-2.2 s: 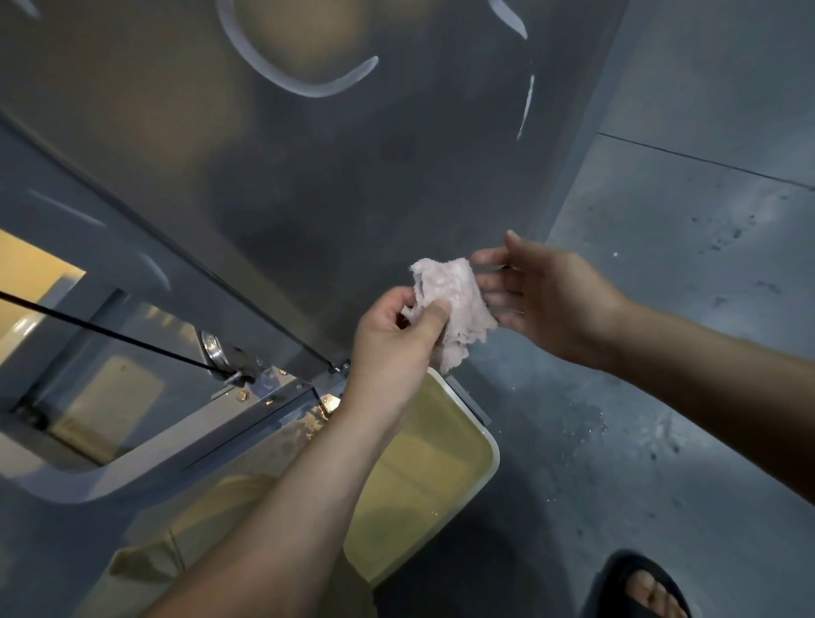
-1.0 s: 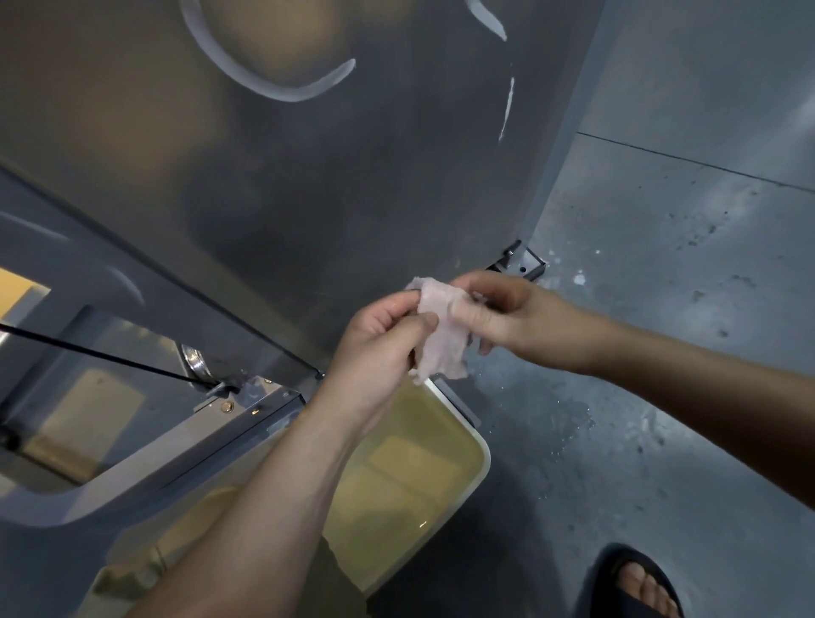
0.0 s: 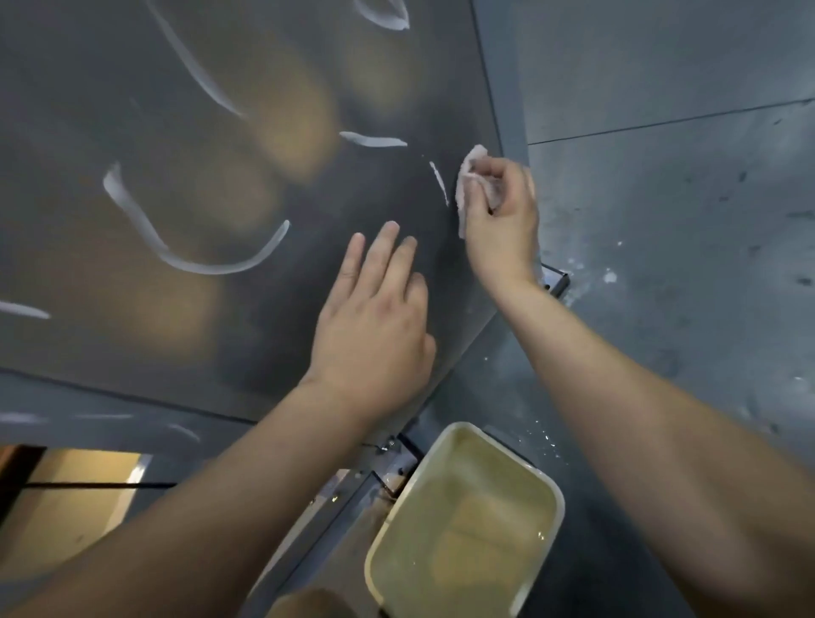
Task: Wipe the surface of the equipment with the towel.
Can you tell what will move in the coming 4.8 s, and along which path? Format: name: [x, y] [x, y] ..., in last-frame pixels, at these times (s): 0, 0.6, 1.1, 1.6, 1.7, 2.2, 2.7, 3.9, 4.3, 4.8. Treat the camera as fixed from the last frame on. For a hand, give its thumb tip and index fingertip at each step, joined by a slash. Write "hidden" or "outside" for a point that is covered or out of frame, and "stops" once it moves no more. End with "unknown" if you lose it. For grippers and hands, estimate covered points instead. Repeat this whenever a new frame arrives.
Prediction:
small pale pink towel: [471, 185] [424, 243] [453, 180] [396, 202] [442, 201] [452, 174] [456, 159] [375, 162] [359, 160] [338, 153]
left hand: [416, 326]/[405, 286] [366, 341]/[375, 270] [369, 340]/[378, 269] [367, 344]/[375, 271] [370, 341]/[380, 269] [369, 342]/[378, 270] [366, 343]/[376, 268] [364, 330]/[379, 259] [363, 326]/[380, 259] [357, 322]/[377, 260]
right hand: [479, 184]/[479, 175] [426, 239]/[431, 229] [466, 166]/[471, 155] [409, 202]/[404, 183] [449, 194]/[447, 185] [457, 181]/[454, 160] [467, 164]/[459, 163] [388, 170]/[389, 171] [377, 161]/[375, 158] [359, 157]/[352, 156]

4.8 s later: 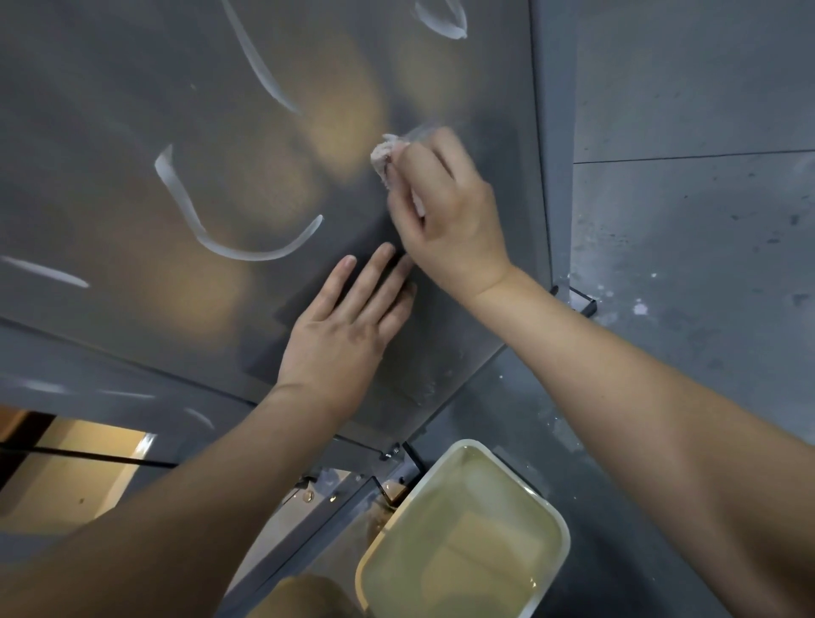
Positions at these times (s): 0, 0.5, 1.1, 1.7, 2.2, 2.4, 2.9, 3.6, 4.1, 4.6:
small pale pink towel: [386, 158] [371, 140] [502, 210] [485, 231] [445, 174] [485, 192] [445, 128] [508, 175] [474, 124] [476, 77]
left hand: [381, 328]/[410, 268] [379, 329]/[406, 269] [371, 343]/[390, 290] [374, 347]/[386, 299] [372, 347]/[385, 296] [372, 345]/[387, 296] [365, 342]/[388, 294] [364, 346]/[388, 296] [361, 344]/[388, 296] [367, 341]/[390, 297]
right hand: [407, 164]/[399, 162] [399, 140]/[391, 144] [515, 196]/[522, 198] [500, 238]/[501, 224] [454, 181]/[464, 164] [493, 198]/[498, 190] [458, 146]/[460, 128] [528, 178]/[519, 186] [493, 124]/[486, 126] [497, 83]/[495, 75]

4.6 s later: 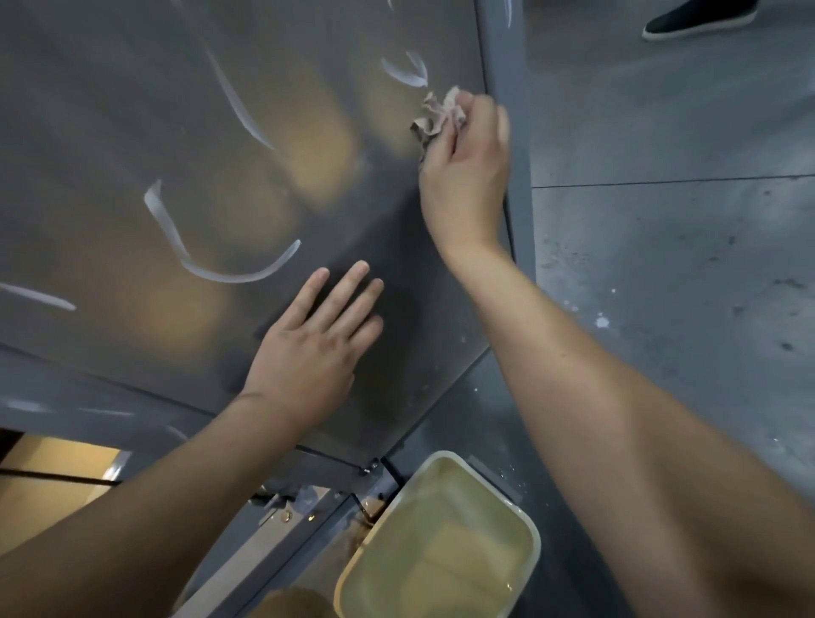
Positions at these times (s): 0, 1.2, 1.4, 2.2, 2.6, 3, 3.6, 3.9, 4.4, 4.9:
small pale pink towel: [438, 119] [427, 208] [335, 251] [358, 282] [347, 274] [371, 306] [386, 352] [362, 374] [342, 363] [282, 343]
left hand: [344, 356]/[365, 314] [324, 380]/[347, 338] [321, 384]/[346, 338] [313, 443]/[314, 397] [303, 449]/[306, 397] [308, 452]/[312, 397] [321, 473]/[319, 407] [328, 475]/[318, 410] [354, 493]/[333, 439] [347, 509]/[350, 490]
right hand: [456, 125]/[455, 117] [444, 211]/[440, 201] [342, 252]/[334, 247] [366, 296]/[362, 266] [347, 289]/[333, 268] [378, 317]/[367, 300] [392, 361]/[386, 353] [368, 379]/[361, 375] [355, 358]/[347, 354] [303, 356]/[275, 360]

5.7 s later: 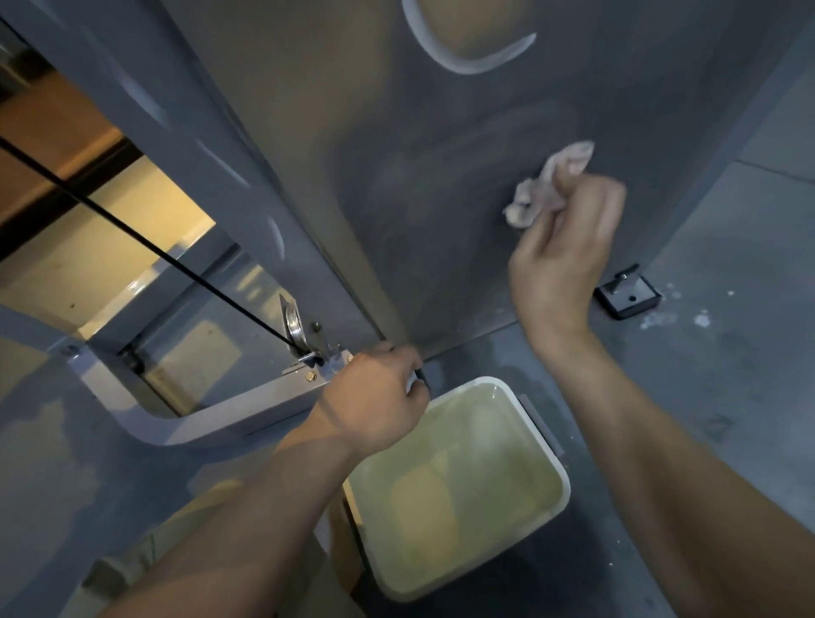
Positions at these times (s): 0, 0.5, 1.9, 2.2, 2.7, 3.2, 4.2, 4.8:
small pale pink towel: [545, 187] [483, 334] [531, 338] [560, 338] [565, 336] [556, 343] [568, 351] [540, 339]
left hand: [418, 377]/[419, 367] [449, 334]/[449, 323] [508, 306]/[482, 318] [561, 367]/[531, 365] [492, 297]/[516, 302] [517, 328]/[509, 312] [530, 357]/[515, 376] [517, 324]/[530, 320]
right hand: [563, 208]/[553, 205] [479, 327]/[482, 318] [565, 280]/[575, 285] [556, 269]/[566, 275] [580, 252]/[577, 282] [607, 315]/[586, 286] [606, 323]/[615, 339] [546, 330]/[560, 336]

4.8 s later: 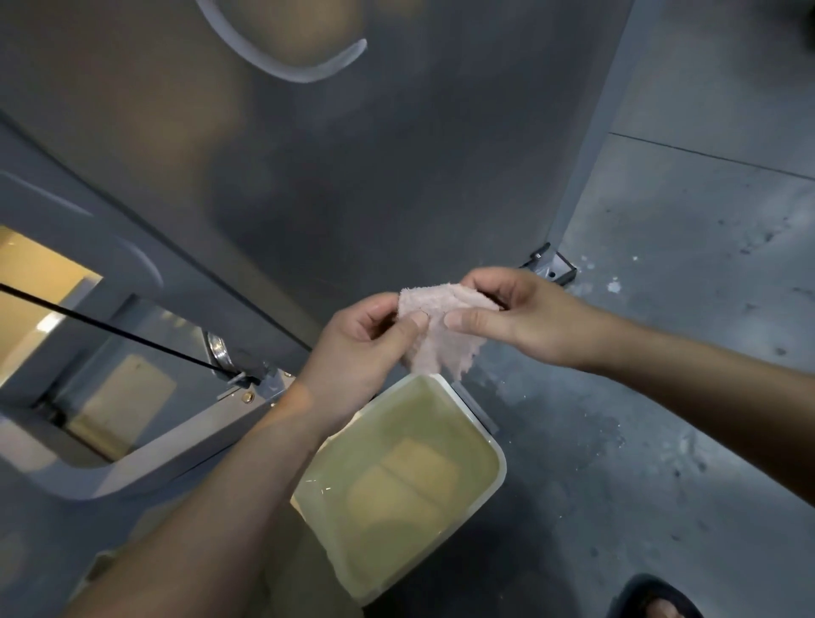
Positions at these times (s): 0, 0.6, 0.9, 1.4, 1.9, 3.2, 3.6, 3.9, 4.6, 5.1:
small pale pink towel: [441, 329] [429, 95] [366, 70] [339, 146] [329, 63] [280, 81] [273, 112] [232, 63] outside outside
left hand: [417, 317]/[430, 311] [296, 201]/[288, 212] [290, 214]/[275, 215] [303, 275]/[299, 209] [291, 280]/[292, 235] [263, 287]/[201, 143] [267, 297]/[207, 150] [267, 302]/[213, 162] [264, 302]/[216, 165] [261, 304]/[215, 165]
right hand: [443, 320]/[459, 323] [450, 89]/[454, 82] [394, 101]/[380, 40] [358, 135]/[343, 110] [360, 72]/[343, 42] [310, 95]/[276, 62] [314, 114]/[278, 107] [288, 78]/[235, 53] outside outside

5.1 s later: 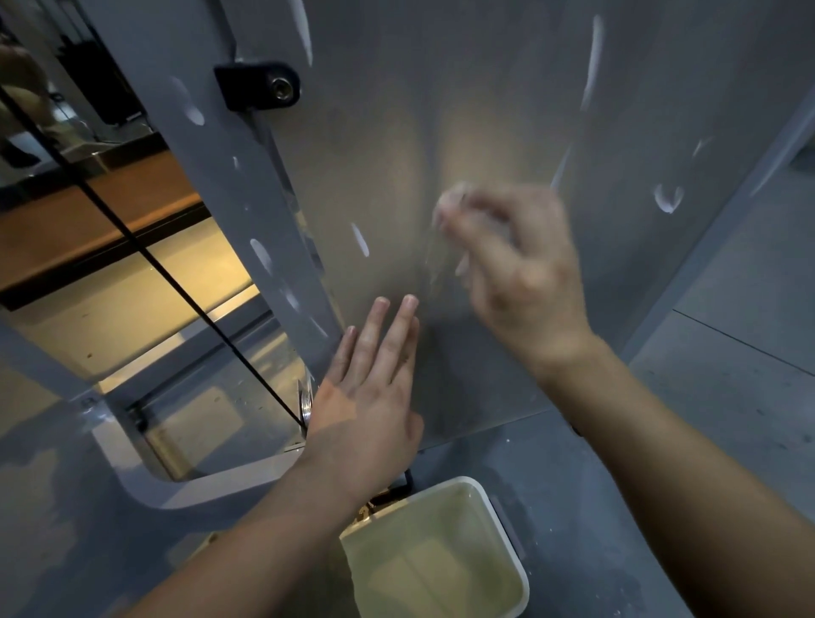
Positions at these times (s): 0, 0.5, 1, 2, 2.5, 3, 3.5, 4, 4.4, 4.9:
small pale pink towel: [451, 204] [448, 257] [466, 269] [464, 203] [438, 245] [438, 271] [409, 234] [368, 235] [359, 256] [340, 200]
left hand: [400, 412]/[401, 322] [411, 417]/[399, 323] [403, 418]/[399, 320] [403, 415]/[401, 320] [346, 374]/[319, 349] [346, 312]/[257, 264] [351, 318]/[288, 261] [347, 311]/[299, 260] [346, 311]/[300, 261] [353, 316]/[302, 260]
right hand: [479, 219]/[450, 190] [471, 269]/[454, 253] [513, 245]/[496, 227] [473, 234]/[465, 213] [445, 264]/[430, 264] [446, 281]/[433, 289] [426, 244]/[412, 248] [386, 239]/[376, 246] [369, 259]/[364, 264] [347, 214]/[345, 223]

